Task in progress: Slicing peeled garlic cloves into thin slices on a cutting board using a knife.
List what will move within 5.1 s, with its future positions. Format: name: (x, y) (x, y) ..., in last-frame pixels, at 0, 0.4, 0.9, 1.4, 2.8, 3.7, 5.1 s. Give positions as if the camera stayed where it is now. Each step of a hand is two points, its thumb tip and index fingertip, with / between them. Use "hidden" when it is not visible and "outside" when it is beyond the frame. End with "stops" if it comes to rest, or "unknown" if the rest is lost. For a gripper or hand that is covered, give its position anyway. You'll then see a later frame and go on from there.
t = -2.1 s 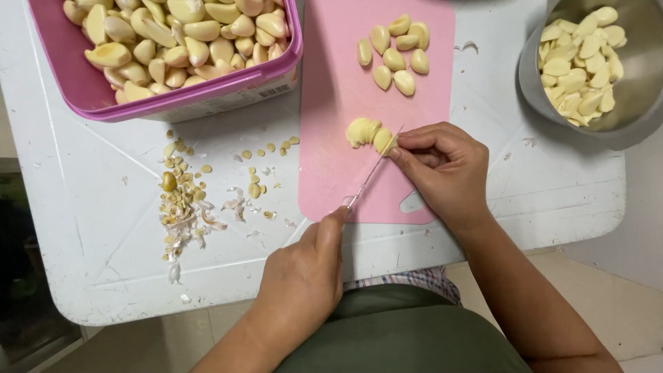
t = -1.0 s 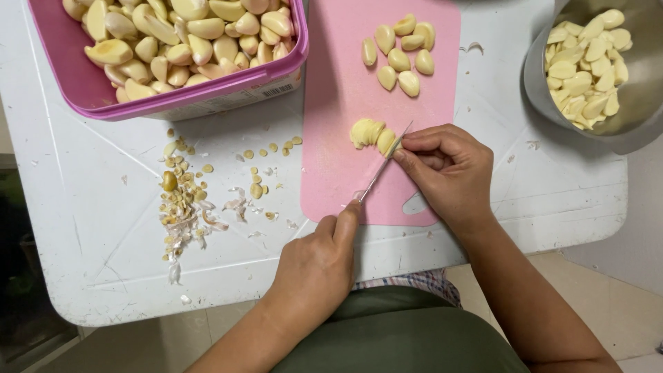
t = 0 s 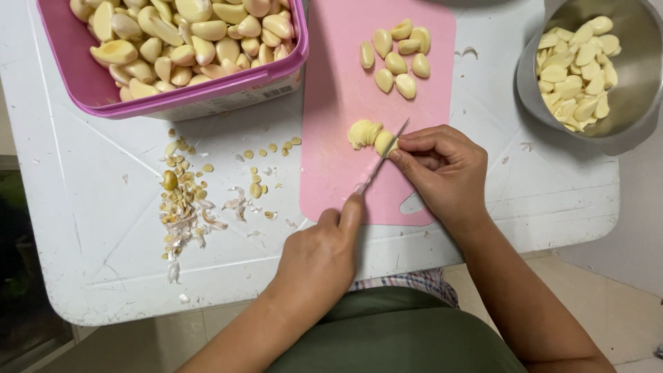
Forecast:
small knife with green handle: (370, 179) (365, 191) (362, 194) (365, 190) (368, 182) (364, 192) (376, 170)
left hand: (333, 241)/(352, 198) (328, 258)/(344, 215) (328, 260)/(344, 217) (330, 255)/(347, 213) (332, 243)/(350, 205) (330, 255)/(347, 213) (348, 225)/(362, 192)

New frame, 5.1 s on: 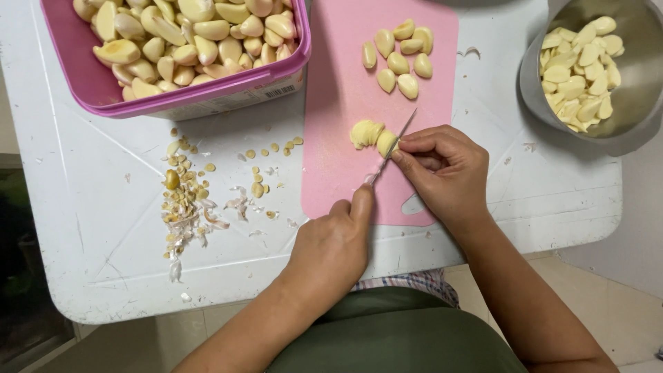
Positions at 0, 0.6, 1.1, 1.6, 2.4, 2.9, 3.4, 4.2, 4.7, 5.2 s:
small knife with green handle: (378, 170) (366, 191) (368, 190) (369, 186) (375, 175) (365, 194) (365, 194) (369, 188) (368, 188) (372, 178)
left hand: (350, 224)/(363, 192) (331, 257)/(346, 215) (331, 253)/(348, 215) (339, 245)/(353, 206) (344, 234)/(357, 198) (332, 259)/(346, 216) (333, 257)/(347, 216) (335, 251)/(351, 208) (333, 255)/(350, 209) (334, 238)/(351, 201)

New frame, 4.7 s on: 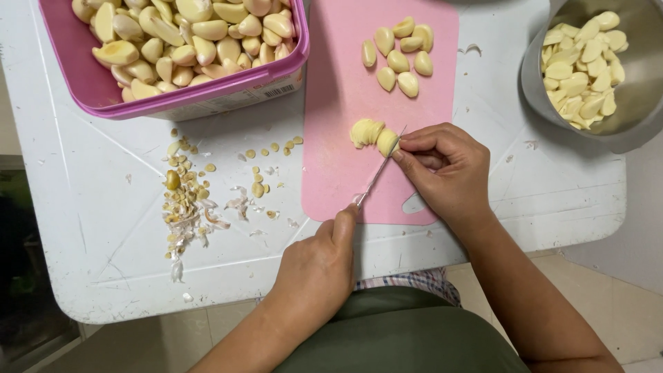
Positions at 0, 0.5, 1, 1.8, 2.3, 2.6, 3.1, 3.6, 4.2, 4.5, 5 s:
small knife with green handle: (369, 186) (372, 177) (367, 182) (356, 188) (359, 199) (359, 196) (348, 184) (343, 179) (356, 185) (365, 191) (367, 185)
peeled garlic clove: (388, 143) (389, 142) (389, 142) (374, 141) stops
peeled garlic clove: (385, 39) (385, 39) (385, 39) (385, 39) (385, 39) (380, 42) (370, 56) (403, 78) (421, 133) (412, 147) (398, 151)
peeled garlic clove: (369, 53) (369, 53) (369, 53) (369, 53) (369, 53) (369, 53) (345, 59) stops
left hand: (334, 254)/(351, 208) (334, 237)/(351, 200) (339, 234)/(342, 210) (333, 233)/(332, 206) (330, 239)/(341, 216) (333, 245)/(336, 204) (324, 242)/(323, 197) (321, 241)/(317, 193) (334, 244)/(329, 197) (341, 244)/(340, 200) (347, 235)/(350, 205)
right hand: (394, 150)/(402, 147) (395, 150)/(402, 147) (393, 161)/(401, 151) (504, 96)/(519, 70) (416, 53)/(405, 26) (392, 47)/(375, 15) (370, 58)/(365, 35) (413, 86)/(395, 62) (431, 140)/(420, 115) (414, 156)/(414, 133) (392, 161)/(401, 145)

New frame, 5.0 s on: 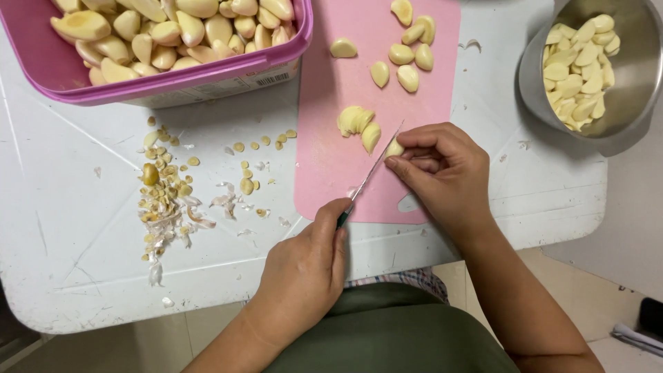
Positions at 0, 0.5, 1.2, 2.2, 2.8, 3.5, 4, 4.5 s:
left hand: (341, 235)/(345, 204) (334, 249)/(344, 209) (323, 259)/(346, 212) (330, 249)/(345, 206) (331, 249)/(349, 203) (334, 250)/(352, 199) (321, 259)/(346, 207) (322, 255)/(347, 204)

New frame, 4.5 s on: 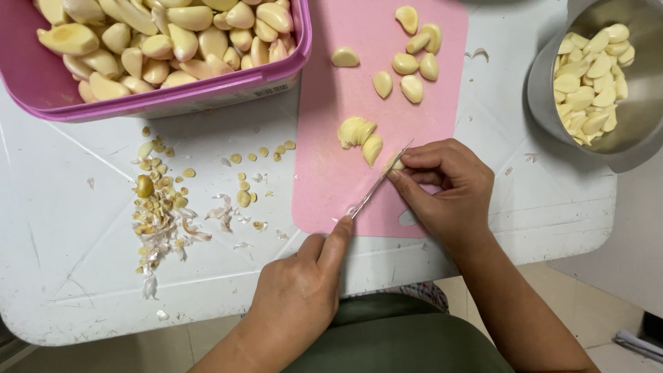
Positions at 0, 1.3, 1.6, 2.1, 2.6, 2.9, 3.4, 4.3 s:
left hand: (319, 269)/(345, 218) (327, 256)/(347, 209) (326, 268)/(348, 217) (319, 274)/(342, 224) (322, 271)/(344, 220) (319, 274)/(342, 222) (329, 259)/(351, 210) (320, 281)/(344, 226)

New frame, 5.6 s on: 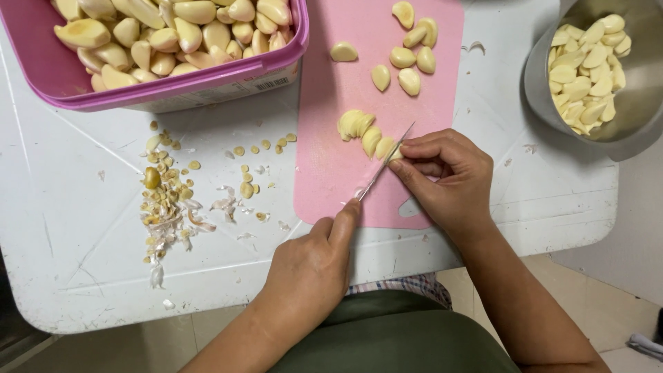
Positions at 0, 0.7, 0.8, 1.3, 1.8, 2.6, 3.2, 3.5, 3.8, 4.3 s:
small knife with green handle: (371, 182) (370, 180) (370, 182) (366, 193) (371, 185) (365, 191) (360, 192) (364, 199) stops
left hand: (335, 248)/(352, 201) (331, 245)/(353, 196) (331, 246)/(353, 197) (328, 270)/(346, 212) (328, 255)/(352, 205) (327, 262)/(348, 209) (322, 262)/(342, 211) (325, 269)/(344, 217) (323, 273)/(342, 219) (325, 267)/(344, 216)

